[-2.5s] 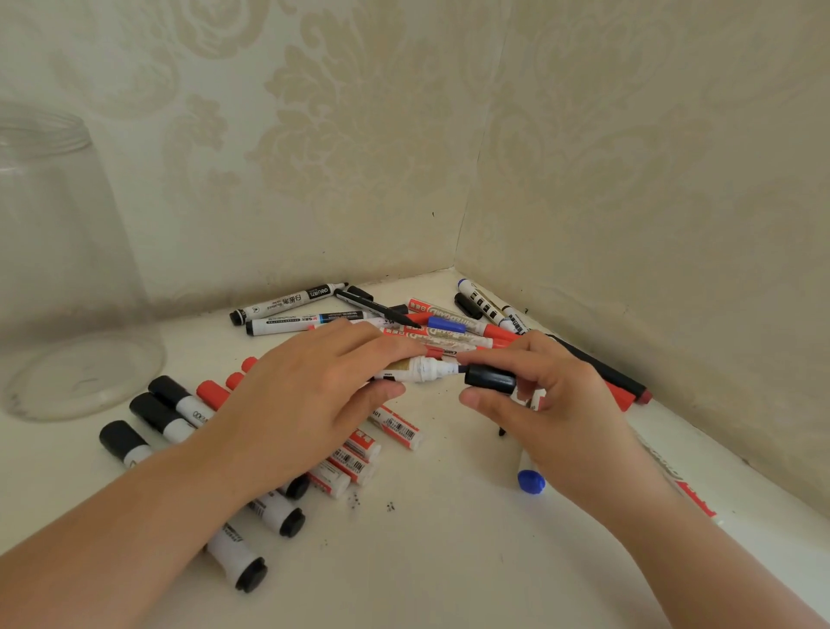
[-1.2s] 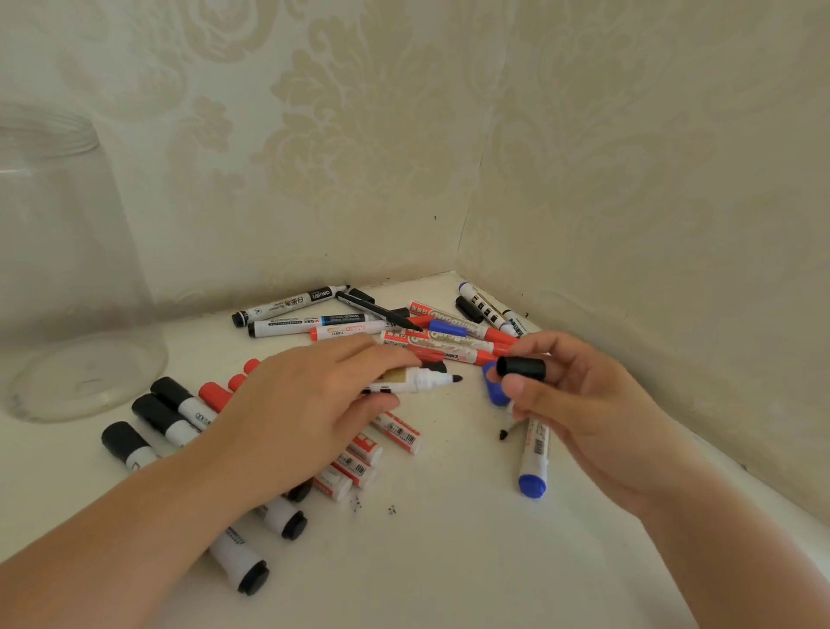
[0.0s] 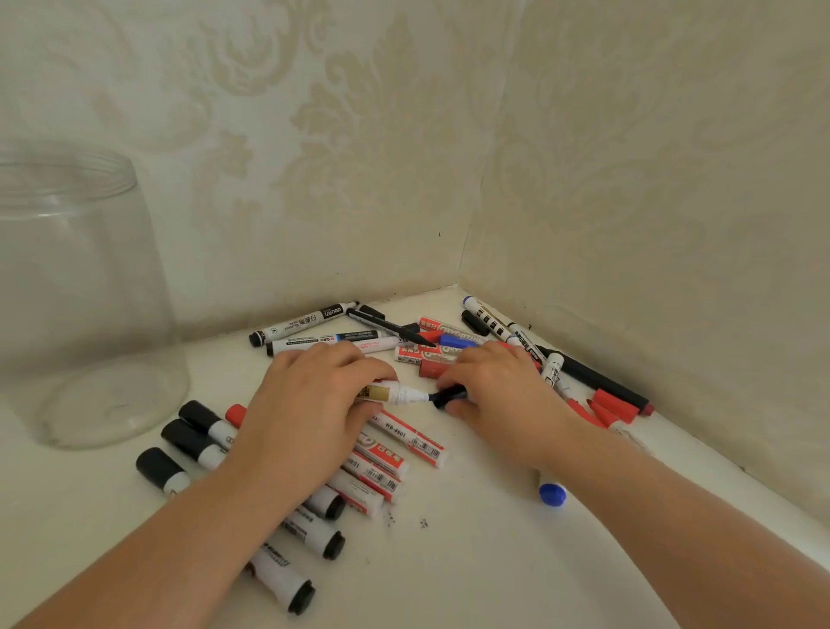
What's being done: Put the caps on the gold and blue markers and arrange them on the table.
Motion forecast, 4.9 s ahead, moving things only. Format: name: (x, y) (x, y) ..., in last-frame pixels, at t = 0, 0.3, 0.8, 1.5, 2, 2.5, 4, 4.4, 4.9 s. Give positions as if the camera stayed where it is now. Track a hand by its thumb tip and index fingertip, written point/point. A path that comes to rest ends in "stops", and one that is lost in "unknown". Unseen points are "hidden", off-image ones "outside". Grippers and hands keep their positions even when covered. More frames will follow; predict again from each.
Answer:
gold-label marker with blue end: (370, 392) (350, 349) (355, 361) (420, 386) (403, 387) (405, 390) (398, 384) (396, 418) (392, 404)
black marker cap: (449, 396) (478, 358) (502, 372) (469, 434) stops
blue marker cap: (511, 399) (511, 399) (511, 399) (511, 399) (506, 393) (502, 375) (456, 405) (422, 438) (410, 425)
white marker with black end: (529, 427) (529, 427) (529, 427) (529, 427) (529, 427) (529, 427) (529, 427) (529, 427) (523, 409)
left hand: (377, 411)/(396, 384) (354, 312)/(390, 308) (339, 320)/(381, 332) (438, 390)/(436, 366) (410, 400)/(415, 363) (404, 403)/(424, 361) (373, 379)/(393, 356) (409, 402)/(425, 398) (395, 403)/(409, 381)
right hand: (441, 386)/(419, 369) (479, 359)/(464, 350) (504, 362)/(492, 363) (556, 371)/(517, 360) (500, 383)/(477, 357) (506, 377)/(486, 360) (448, 411)/(423, 384) (507, 375)/(479, 363) (518, 376)/(520, 365)

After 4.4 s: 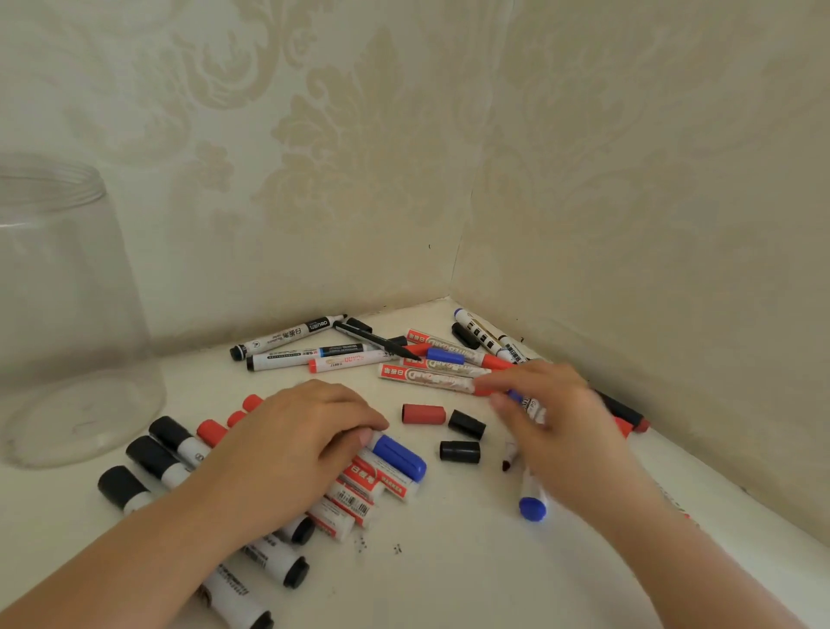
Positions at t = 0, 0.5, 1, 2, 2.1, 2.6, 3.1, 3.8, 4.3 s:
gold-label marker with blue end: (363, 436) (358, 420) (363, 419) (330, 380) stops
black marker cap: (467, 424) (467, 424) (467, 424) (472, 385) (464, 377) (435, 400) (420, 383) (414, 391) (296, 343)
blue marker cap: (399, 457) (389, 443) (396, 441) (414, 429) stops
white marker with black end: (514, 445) (510, 426) (546, 380) (584, 370) (576, 372) (544, 374) (507, 379) (500, 391) (367, 349)
left hand: (385, 419)/(405, 414) (368, 420)/(391, 396) (379, 414)/(402, 404) (468, 388)/(482, 368) (461, 385)/(473, 364) (441, 414)/(463, 396) (429, 388)/(445, 362) (426, 389)/(448, 372) (306, 348)/(318, 327)
right hand: (490, 389)/(461, 377) (504, 391)/(508, 379) (537, 364)/(564, 350) (585, 348)/(584, 359) (577, 350)/(577, 361) (551, 348)/(551, 361) (532, 375)/(509, 370) (518, 394)/(518, 391) (539, 356)/(544, 345)

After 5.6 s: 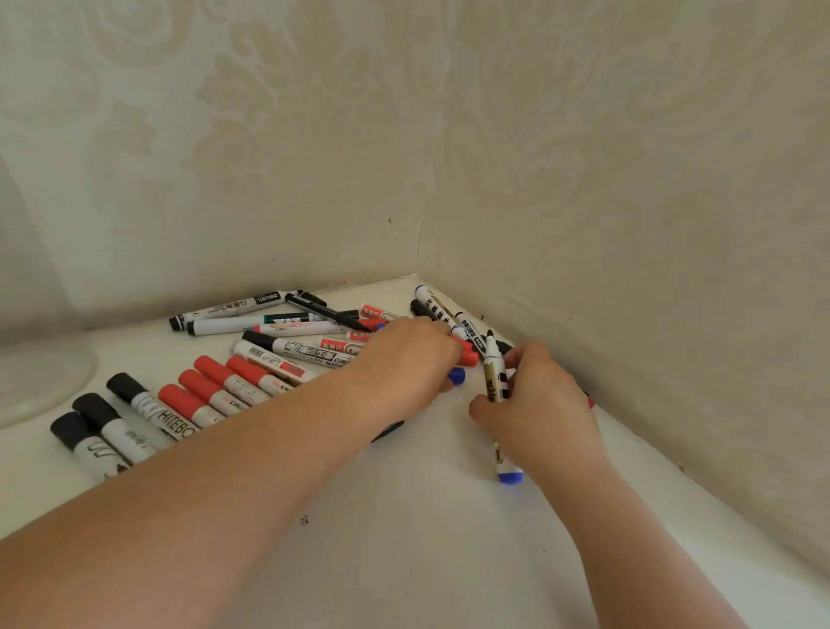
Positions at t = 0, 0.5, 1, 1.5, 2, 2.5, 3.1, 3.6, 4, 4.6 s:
black marker cap: (388, 431) (388, 431) (388, 431) (388, 431) (388, 431) (388, 431) (378, 425) (345, 375) (341, 395) (329, 395)
blue marker cap: (455, 376) (303, 348) (323, 380) (319, 390) (301, 372) (416, 382) (390, 384) stops
gold-label marker with blue end: (499, 409) (418, 392) (410, 402) (407, 406) (396, 395) (466, 409) (451, 428) (436, 448) (421, 467) (421, 467)
white marker with W logo: (472, 333) (472, 333) (472, 333) (472, 333) (472, 333) (472, 333) (472, 333) (472, 333) (475, 343) (429, 348)
left hand: (455, 364)/(452, 343) (312, 343)/(332, 318) (341, 381)/(363, 356) (349, 377)/(368, 369) (346, 370)/(369, 344) (318, 376)/(337, 370) (343, 394)/(370, 369) (353, 393)/(365, 369) (352, 411)/(361, 385) (341, 402)/(330, 384)
right hand: (480, 395)/(500, 369) (389, 397)/(382, 360) (379, 415)/(360, 371) (369, 422)/(373, 407) (359, 409)/(367, 398) (449, 404)/(457, 391) (367, 402)/(354, 380) (396, 364)/(392, 352) (486, 364)/(471, 365) (422, 349)/(404, 327)

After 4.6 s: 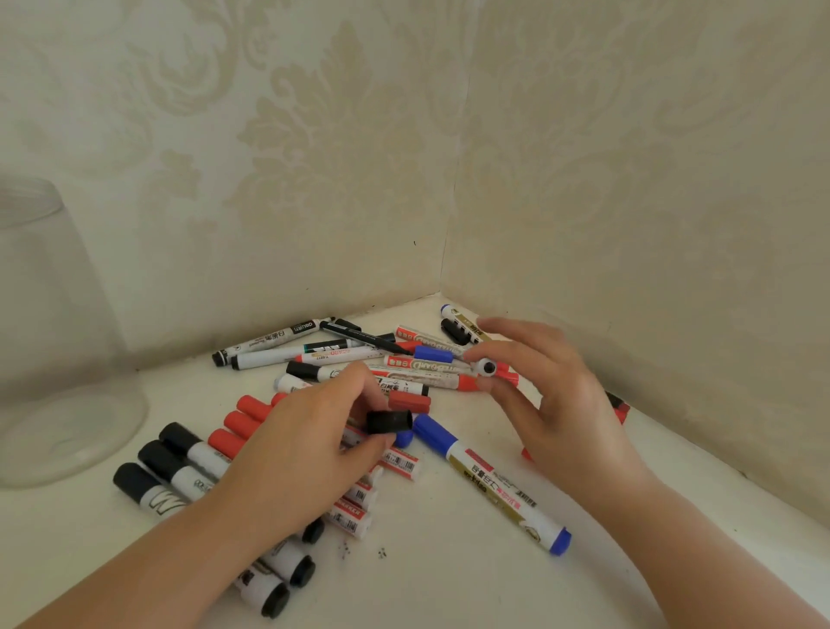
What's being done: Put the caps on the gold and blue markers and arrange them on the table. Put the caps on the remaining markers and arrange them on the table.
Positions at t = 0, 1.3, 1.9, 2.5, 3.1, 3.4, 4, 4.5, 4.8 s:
black marker cap: (389, 421) (407, 418) (325, 346) (277, 371) (279, 363) stops
blue marker cap: (434, 434) (434, 434) (434, 434) (450, 425) (453, 418) stops
gold-label marker with blue end: (502, 492) (502, 492) (502, 492) (482, 436) (599, 441) (507, 383) stops
white marker with W logo: (489, 368) (436, 422) (401, 363) (372, 422) (369, 370) stops
dark red marker cap: (410, 402) (410, 402) (410, 402) (410, 402) (410, 402) (417, 401) (403, 344) (388, 331) (405, 342)
black marker with dark red end: (616, 405) (616, 405) (616, 405) (616, 405) (616, 405) (616, 405) (540, 356) (459, 311) (454, 321)
left hand: (403, 427)/(393, 411) (407, 431)/(403, 428) (325, 352)/(338, 329) (382, 412)/(388, 403) (406, 370)/(413, 363) (435, 399)/(438, 381) (412, 342)/(416, 323) (401, 336)/(392, 304) (418, 340)/(427, 312)
right hand: (480, 369)/(459, 349) (427, 419)/(410, 402) (474, 393)/(461, 365) (440, 421)/(415, 385) (426, 452)/(418, 416) (448, 436)/(435, 407) (560, 366)/(554, 367) (471, 331)/(450, 307) (465, 337)/(441, 321)

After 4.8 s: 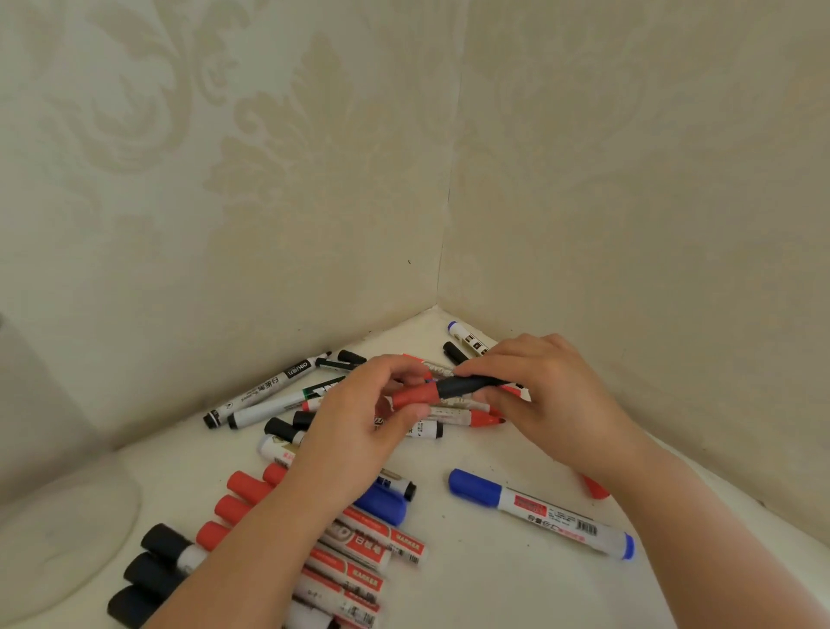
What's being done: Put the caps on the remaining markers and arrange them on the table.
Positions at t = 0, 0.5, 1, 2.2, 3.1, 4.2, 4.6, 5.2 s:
blue marker cap: (475, 488) (475, 488) (475, 488) (425, 469) (428, 486) stops
gold-label marker with blue end: (555, 519) (555, 519) (555, 519) (498, 518) stops
dark red marker cap: (414, 396) (426, 401) (425, 427) hidden hidden hidden hidden (400, 446)
black marker with dark red end: (469, 384) (478, 399) (490, 434) (481, 484) stops
white and red marker: hidden hidden hidden (637, 507) (515, 404) (507, 428) (508, 440) (535, 455)
bright red marker cap: hidden hidden hidden hidden (425, 404) (461, 432) (464, 444) (527, 474)
left hand: (430, 398)/(438, 370) (438, 388)/(440, 383) (457, 425)/(454, 413) (449, 465)/(438, 471) (447, 416)/(448, 384) (490, 428)/(458, 407) (485, 447)/(454, 443) (404, 391)/(420, 376)
right hand: (479, 391)/(451, 372) (467, 399)/(437, 385) (473, 444)/(461, 424) (567, 476)/(591, 467) (463, 409)/(484, 416) (476, 436)/(462, 425) (470, 449)/(451, 441) (541, 446)/(545, 425)

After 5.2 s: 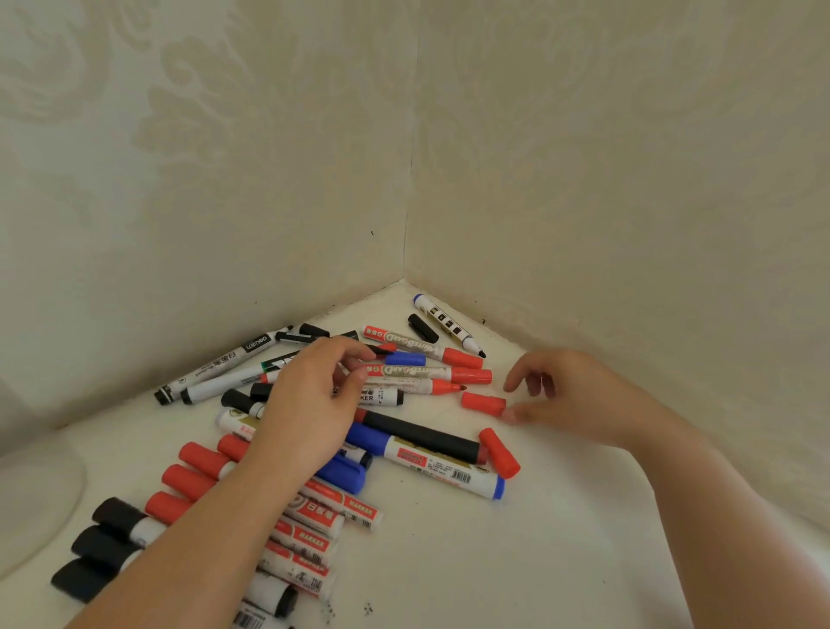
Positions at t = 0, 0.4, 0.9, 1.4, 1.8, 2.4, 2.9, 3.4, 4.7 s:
white and red marker: (477, 413) (496, 422) (520, 433) stops
bright red marker cap: (499, 453) (509, 465) (483, 377) (472, 367) (454, 377) (450, 375) (469, 413) stops
white and red marker: (409, 385) (409, 385) (403, 400) (396, 368) (401, 379) (397, 371) (403, 394) stops
white marker with red cap: (431, 374) (431, 374) (431, 374) (431, 374) (431, 374) (431, 374) (431, 374) (429, 376) (478, 394)
left hand: (363, 360)/(379, 346) (365, 365)/(387, 354) (390, 375)/(394, 369) (383, 364)/(391, 338) (404, 380)/(415, 346) (398, 374)/(410, 345) (397, 377)/(411, 362) (392, 366)/(394, 336) (351, 355)/(353, 327)
right hand: (499, 411)/(504, 391) (480, 435)/(458, 423) (490, 364)/(485, 367) (484, 375)/(467, 353) (465, 378)/(450, 358) (459, 373)/(448, 360) (499, 356)/(488, 359) (459, 394)/(446, 381) (494, 346)/(481, 353)

